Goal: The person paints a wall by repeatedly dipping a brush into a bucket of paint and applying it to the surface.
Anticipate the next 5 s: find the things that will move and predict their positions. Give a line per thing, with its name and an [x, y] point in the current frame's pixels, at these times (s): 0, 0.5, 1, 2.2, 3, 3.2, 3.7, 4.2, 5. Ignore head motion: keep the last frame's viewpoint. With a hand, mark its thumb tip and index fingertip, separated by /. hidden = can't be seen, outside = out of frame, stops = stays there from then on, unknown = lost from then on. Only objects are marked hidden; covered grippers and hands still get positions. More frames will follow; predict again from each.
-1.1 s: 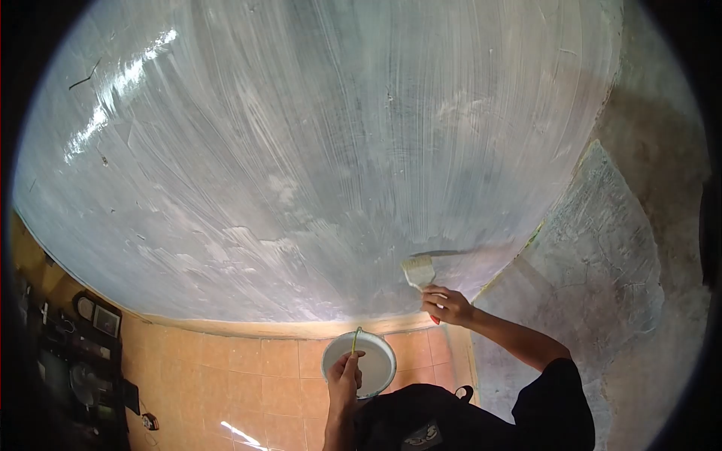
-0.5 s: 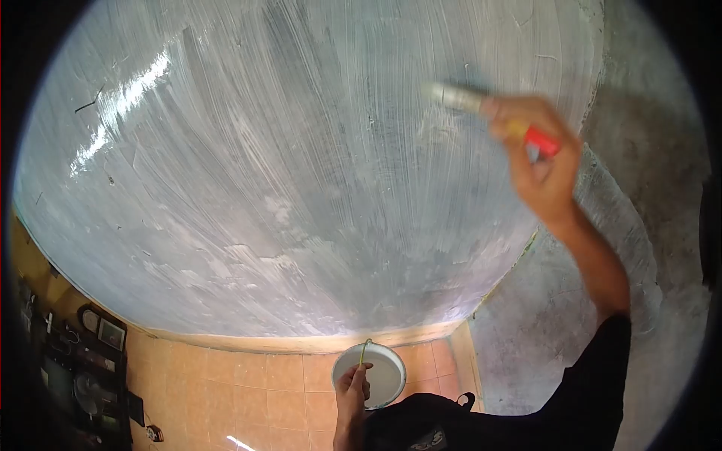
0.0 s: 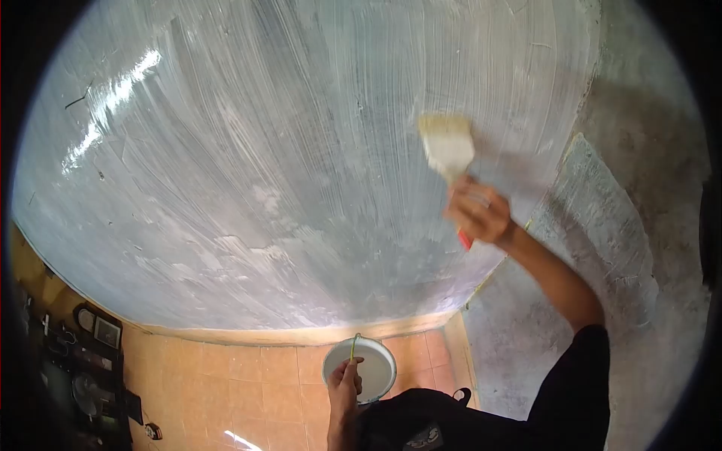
paintbrush with red-tipped handle: [453, 175] [423, 300] [430, 195] [383, 270] [370, 292] [379, 327] [355, 331] stops
white paint bucket with green handle: [361, 369] [372, 380] [380, 390] [332, 367] [326, 359] [320, 349] [330, 349] [329, 344] [325, 343]
left hand: [353, 361]/[362, 361] [364, 375]/[371, 375] [371, 384]/[379, 382] [326, 358]/[336, 359] [323, 353]/[332, 363] [315, 343]/[327, 355] [328, 344]/[337, 353] [328, 339]/[340, 350] [321, 337]/[334, 348]
right hand: [449, 204]/[453, 210] [429, 317]/[426, 315] [438, 211]/[436, 205] [386, 289]/[383, 285] [388, 302]/[388, 296] [391, 327]/[389, 322] [350, 322]/[357, 321] [351, 328]/[359, 326] [345, 327]/[352, 325]

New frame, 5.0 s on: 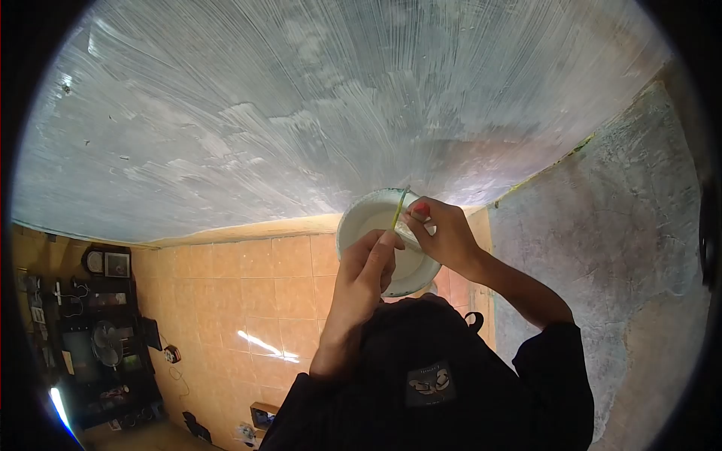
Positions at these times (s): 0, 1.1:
paintbrush with red-tipped handle: [414, 222] [412, 237]
white paint bucket with green handle: [390, 242] [346, 227]
left hand: [387, 234]/[402, 249] [334, 211]/[347, 221]
right hand: [407, 218]/[413, 215] [425, 261]/[432, 251]

